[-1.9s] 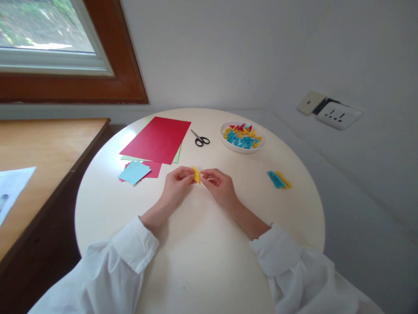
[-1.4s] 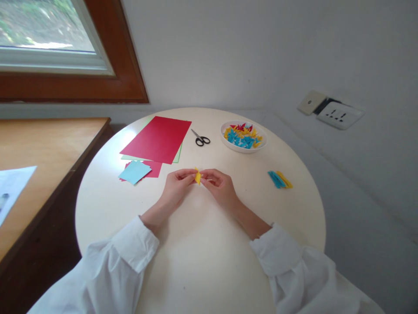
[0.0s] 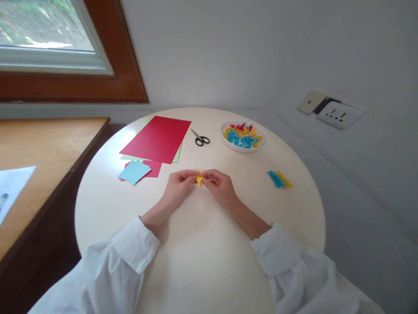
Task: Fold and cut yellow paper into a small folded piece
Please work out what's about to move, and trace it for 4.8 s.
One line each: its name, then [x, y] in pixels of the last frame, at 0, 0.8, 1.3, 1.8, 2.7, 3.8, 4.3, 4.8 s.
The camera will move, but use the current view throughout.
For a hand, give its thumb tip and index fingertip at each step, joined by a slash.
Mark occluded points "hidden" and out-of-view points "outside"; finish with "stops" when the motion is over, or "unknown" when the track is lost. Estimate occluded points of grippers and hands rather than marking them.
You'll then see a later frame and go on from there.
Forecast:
right hand: [202, 180]/[200, 177] [201, 177]/[202, 173] [202, 176]/[202, 177] [201, 178]/[202, 180] [201, 177]/[202, 180] [203, 175]/[204, 180] [202, 177]/[202, 183] [206, 173]/[205, 181]

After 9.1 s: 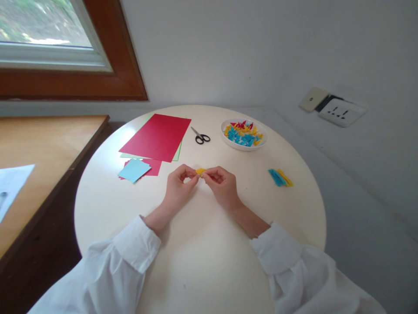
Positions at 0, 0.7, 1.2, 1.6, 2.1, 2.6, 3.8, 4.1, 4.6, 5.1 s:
right hand: [202, 174]/[204, 176] [204, 175]/[210, 172] [203, 176]/[208, 172] [203, 176]/[205, 170] [208, 172]/[211, 168] [201, 178]/[204, 174] [202, 177]/[202, 177] stops

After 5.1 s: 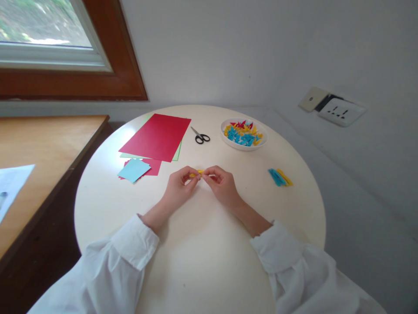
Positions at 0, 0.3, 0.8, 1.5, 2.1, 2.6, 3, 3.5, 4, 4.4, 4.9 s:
small folded yellow paper: [199, 174] [199, 174] [198, 174] [199, 174] [199, 173] [201, 179] [204, 180] [202, 178] [202, 179] [201, 179] [201, 173]
left hand: [201, 177]/[200, 178] [200, 177]/[197, 176] [200, 177]/[196, 177] [201, 174]/[199, 175] [200, 174]/[197, 172] [206, 176]/[198, 172] [205, 177]/[203, 188] [206, 178]/[203, 189] [203, 173]/[200, 186] [201, 172]/[198, 184] [202, 172]/[200, 173]
right hand: [203, 175]/[203, 177] [203, 175]/[203, 176] [202, 176]/[203, 175] [202, 177]/[203, 178] [201, 175]/[208, 171] [203, 171]/[209, 185] [204, 170]/[211, 185] [203, 171]/[209, 186] [203, 171]/[210, 187] [202, 171]/[206, 186] [204, 172]/[203, 173]

